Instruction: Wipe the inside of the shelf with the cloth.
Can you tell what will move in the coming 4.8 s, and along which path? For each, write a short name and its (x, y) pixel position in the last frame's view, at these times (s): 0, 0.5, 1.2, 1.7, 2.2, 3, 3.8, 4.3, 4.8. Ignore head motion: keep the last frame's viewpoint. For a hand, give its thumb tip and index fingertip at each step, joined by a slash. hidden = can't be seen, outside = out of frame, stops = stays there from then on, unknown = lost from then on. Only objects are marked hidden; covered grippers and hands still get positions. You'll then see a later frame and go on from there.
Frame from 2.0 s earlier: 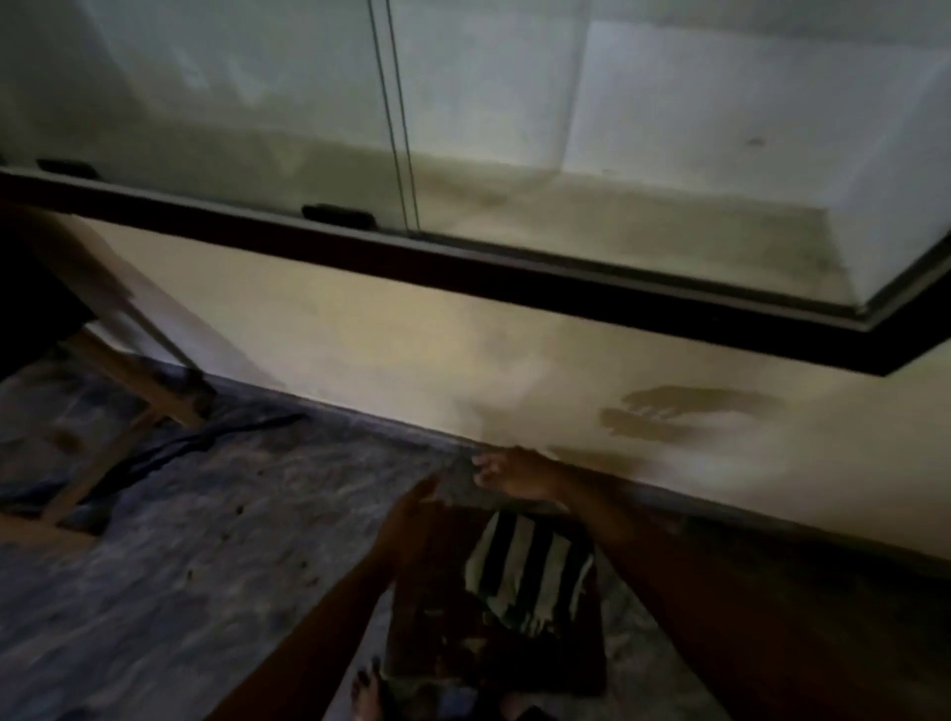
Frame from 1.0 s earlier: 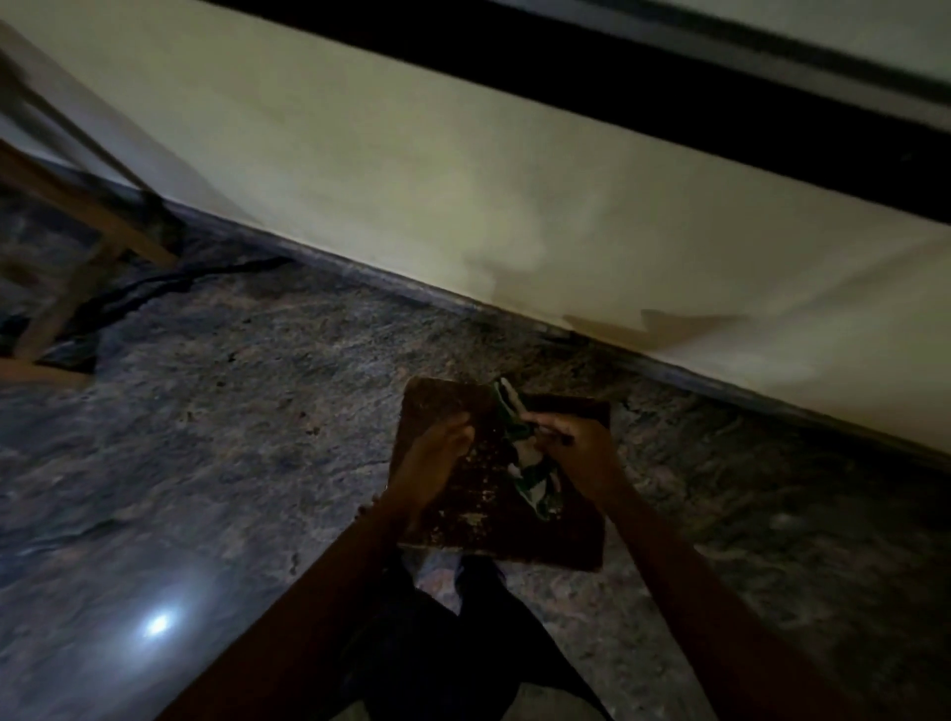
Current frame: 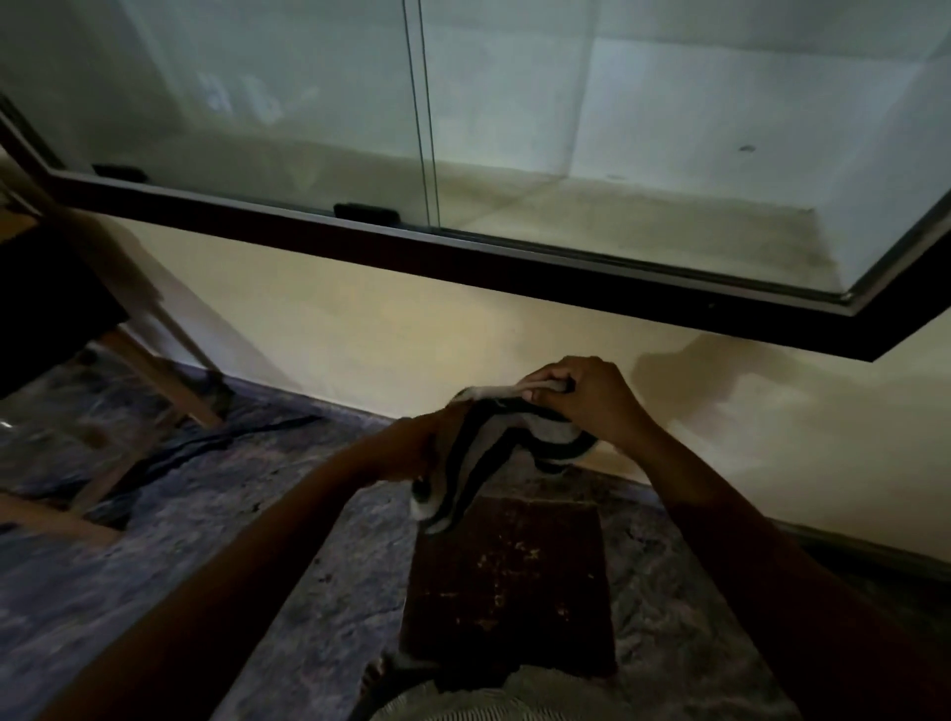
green and white striped cloth: (493, 439) (483, 404) (511, 436) (491, 458) (497, 473) (545, 554) outside outside outside
left hand: (445, 454)/(464, 400) (475, 396)/(475, 359) (468, 421)/(465, 387) (453, 446)/(449, 402) (471, 471)/(468, 436) (464, 527)/(469, 530) (669, 9)/outside outside outside
right hand: (527, 390)/(521, 380) (495, 398)/(489, 365) (528, 414)/(513, 408) (518, 481)/(524, 425) (496, 435)/(496, 423) (540, 549)/(555, 526) outside outside outside

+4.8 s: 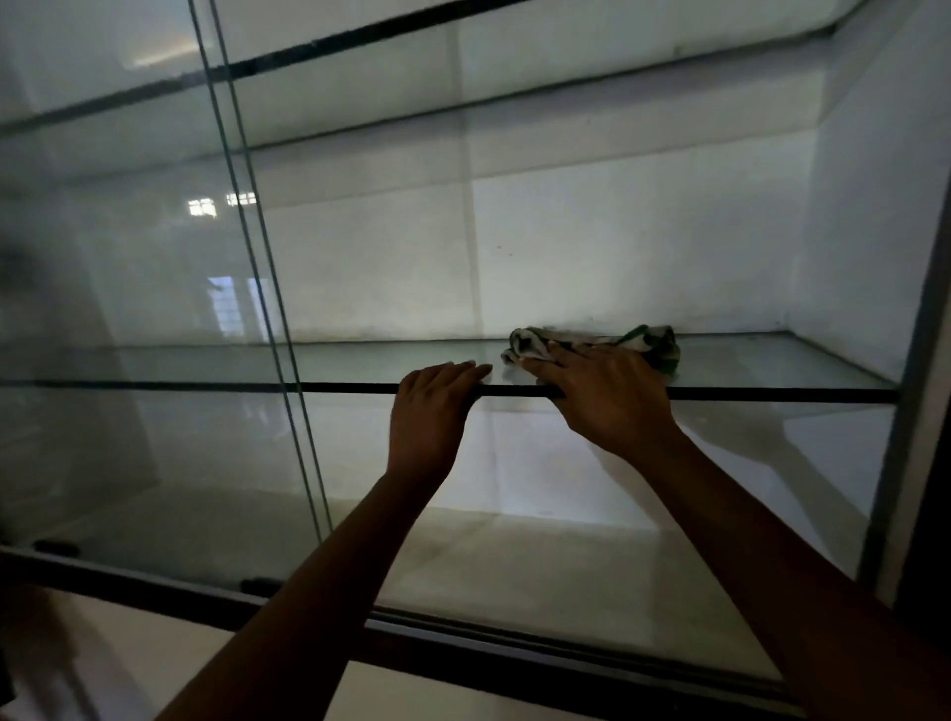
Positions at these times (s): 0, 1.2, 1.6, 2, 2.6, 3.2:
green and white striped cloth: (594, 348) (583, 342) (553, 370) (532, 150) outside outside
left hand: (478, 390)/(483, 371) (483, 426)/(486, 390) (436, 370)/(454, 383) (386, 58)/(424, 105) outside outside
right hand: (557, 403)/(534, 366) (551, 394)/(533, 342) (561, 418)/(561, 383) (541, 133)/(528, 148) outside outside

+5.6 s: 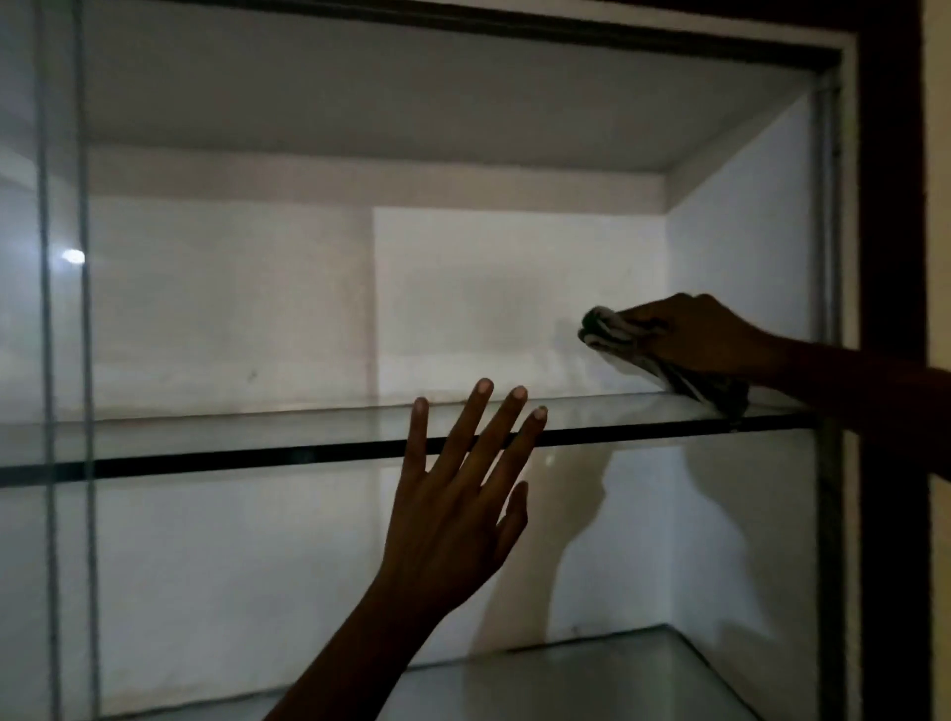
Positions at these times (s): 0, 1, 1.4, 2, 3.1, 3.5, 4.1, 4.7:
green and white striped cloth: (642, 354) (389, 403) (371, 495) (214, 675) outside (258, 710) outside (665, 657)
left hand: (509, 469)/(516, 393) (380, 478)/(353, 397) (302, 651)/(271, 555) outside outside outside outside outside
right hand: (627, 330)/(608, 305) (385, 402)/(351, 392) (408, 488)/(348, 481) (242, 663)/(212, 640) outside (285, 694)/(236, 691) outside (691, 687)/(650, 615)

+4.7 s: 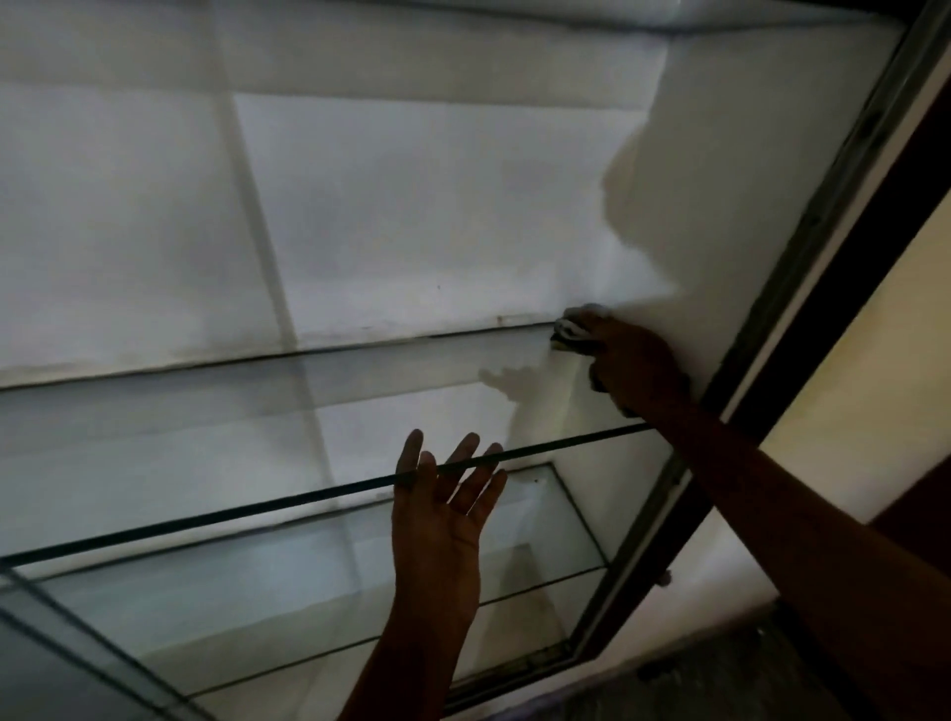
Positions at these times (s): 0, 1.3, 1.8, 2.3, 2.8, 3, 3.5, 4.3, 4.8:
green and white striped cloth: (582, 339) (310, 563) (263, 605) (216, 647) (337, 560) (311, 537) (492, 616) (487, 515) outside
left hand: (437, 456)/(434, 424) (278, 675)/(279, 667) unknown
right hand: (601, 361)/(577, 305) (343, 552)/(299, 554) unknown

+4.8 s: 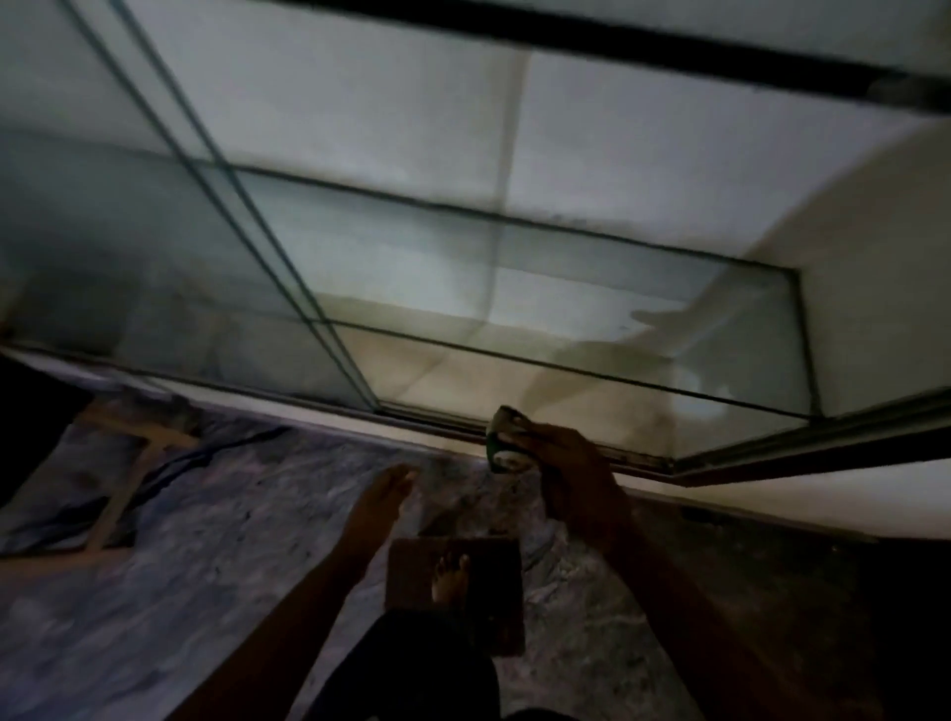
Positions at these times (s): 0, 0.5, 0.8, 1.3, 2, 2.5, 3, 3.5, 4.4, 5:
green and white striped cloth: (514, 443) (383, 508) (428, 584) (453, 667) (436, 699) outside outside (554, 525) (346, 322) (412, 390)
small brown wooden stool: (455, 595) (455, 595) (455, 595) (455, 595) (434, 632) outside outside stops
left hand: (400, 485)/(413, 479) (279, 545)/(279, 532) (272, 644)/(277, 636) (338, 689)/(334, 677) (367, 660)/(377, 664) outside outside (451, 534)/(424, 517) (387, 406)/(358, 417) (384, 412)/(359, 416)
right hand: (515, 458)/(496, 432) (390, 500)/(355, 495) (421, 581)/(398, 573) (452, 666)/(446, 641) (433, 693)/(426, 668) outside outside (557, 516)/(532, 516) (362, 324)/(336, 317) (430, 385)/(407, 397)

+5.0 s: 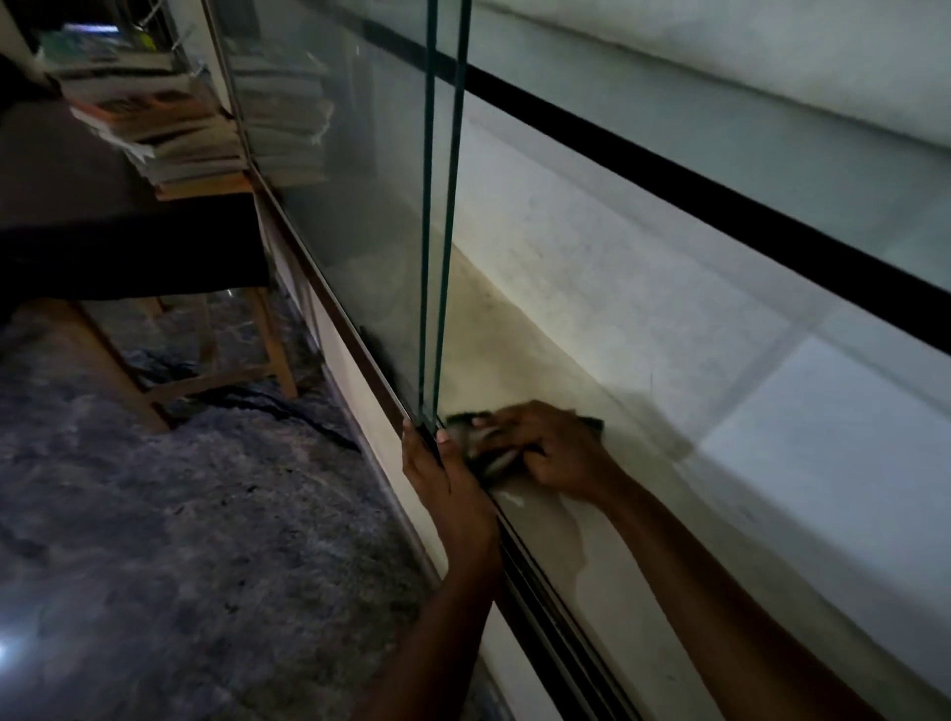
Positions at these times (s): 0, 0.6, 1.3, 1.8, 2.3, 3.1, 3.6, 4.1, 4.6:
green and white striped cloth: (498, 443) (518, 358) outside outside outside outside outside outside hidden
left hand: (437, 434)/(403, 416) (446, 438)/(407, 419) (593, 675)/(525, 610) outside outside outside outside outside (309, 419)/(300, 384)
right hand: (529, 457)/(483, 448) (552, 366)/(518, 342) outside outside outside/(766, 711) outside outside (35, 659)/(21, 626) (403, 380)/(449, 352)

